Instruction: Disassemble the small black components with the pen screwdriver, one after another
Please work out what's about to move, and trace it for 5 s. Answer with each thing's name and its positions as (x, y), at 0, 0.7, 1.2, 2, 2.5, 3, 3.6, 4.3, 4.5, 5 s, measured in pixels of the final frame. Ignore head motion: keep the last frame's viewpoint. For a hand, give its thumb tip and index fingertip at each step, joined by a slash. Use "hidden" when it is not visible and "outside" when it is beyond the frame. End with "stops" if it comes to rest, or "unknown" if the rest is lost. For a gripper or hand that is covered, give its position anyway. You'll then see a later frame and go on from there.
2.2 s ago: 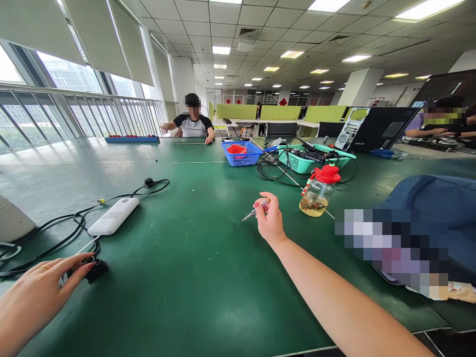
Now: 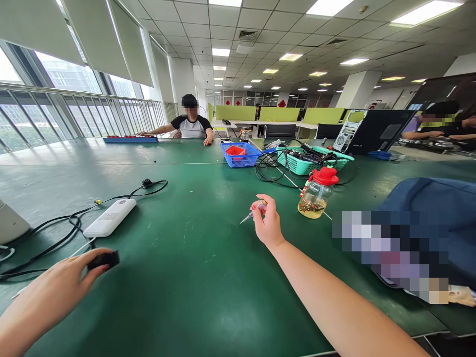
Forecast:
silver pen screwdriver: (253, 213) (253, 216) (242, 227) (235, 235) (238, 233) (236, 239) (237, 233) stops
right hand: (255, 206)/(256, 197) (251, 204)/(251, 219) (235, 225)/(237, 234) (227, 232)/(231, 241) (230, 230)/(234, 240) (226, 237)/(232, 242) (229, 232)/(233, 239) (230, 231)/(231, 238) (231, 230)/(231, 237) (232, 229)/(235, 239)

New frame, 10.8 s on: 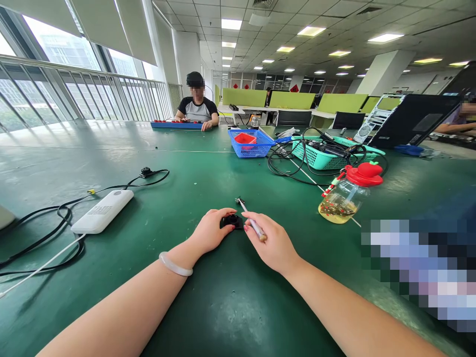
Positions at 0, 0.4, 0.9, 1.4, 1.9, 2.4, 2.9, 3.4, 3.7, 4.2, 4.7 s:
silver pen screwdriver: (252, 221) (256, 229) (257, 231) (252, 235) (259, 228) (262, 219) (260, 224) (263, 213) (261, 208) (257, 205) (257, 213)
tiny black insert piece: (239, 200) (240, 200) (240, 200) (240, 200) (240, 200) (240, 200) (240, 200) (240, 200) (240, 200) (240, 199) (232, 215)
left hand: (233, 225)/(237, 212) (232, 228)/(236, 213) (232, 228)/(237, 214) (232, 228)/(237, 214) (233, 229)/(237, 215) (233, 229)/(237, 215) (233, 227)/(238, 215) (217, 213)/(224, 204) (221, 216)/(225, 215) (232, 225)/(237, 216) (231, 221)/(228, 206)
right hand: (248, 227)/(242, 218) (253, 225)/(248, 231) (251, 229)/(247, 236) (246, 234)/(242, 238) (256, 221)/(252, 231) (261, 211)/(255, 220) (253, 219)/(250, 225) (259, 214)/(257, 214) (261, 209)/(257, 205) (258, 210)/(254, 205) (265, 207)/(255, 211)

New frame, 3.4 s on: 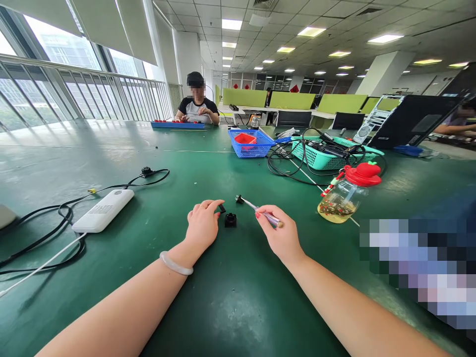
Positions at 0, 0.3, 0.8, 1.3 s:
tiny black insert piece: (239, 199) (239, 199) (239, 199) (231, 215)
left hand: (216, 212)/(224, 203) (220, 215)/(225, 214) (231, 224)/(236, 216) (231, 221)/(227, 205)
right hand: (258, 213)/(256, 213) (261, 208)/(256, 205) (257, 209)/(253, 204) (264, 206)/(254, 211)

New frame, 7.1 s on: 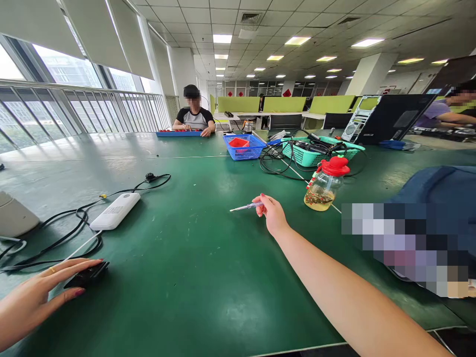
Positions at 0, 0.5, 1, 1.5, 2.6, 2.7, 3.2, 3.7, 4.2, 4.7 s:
silver pen screwdriver: (247, 206) (246, 206) (250, 196) (246, 198) (238, 223) stops
small black component housing: hidden hidden (138, 238) (230, 209) stops
right hand: (261, 193)/(254, 202) (260, 193)/(253, 202) (250, 199)/(247, 196) (248, 203)/(243, 197) (239, 227)/(235, 228) (237, 232)/(233, 232) (238, 228)/(232, 231) (236, 222)/(234, 225) (234, 227)/(234, 230) (237, 226)/(233, 228)

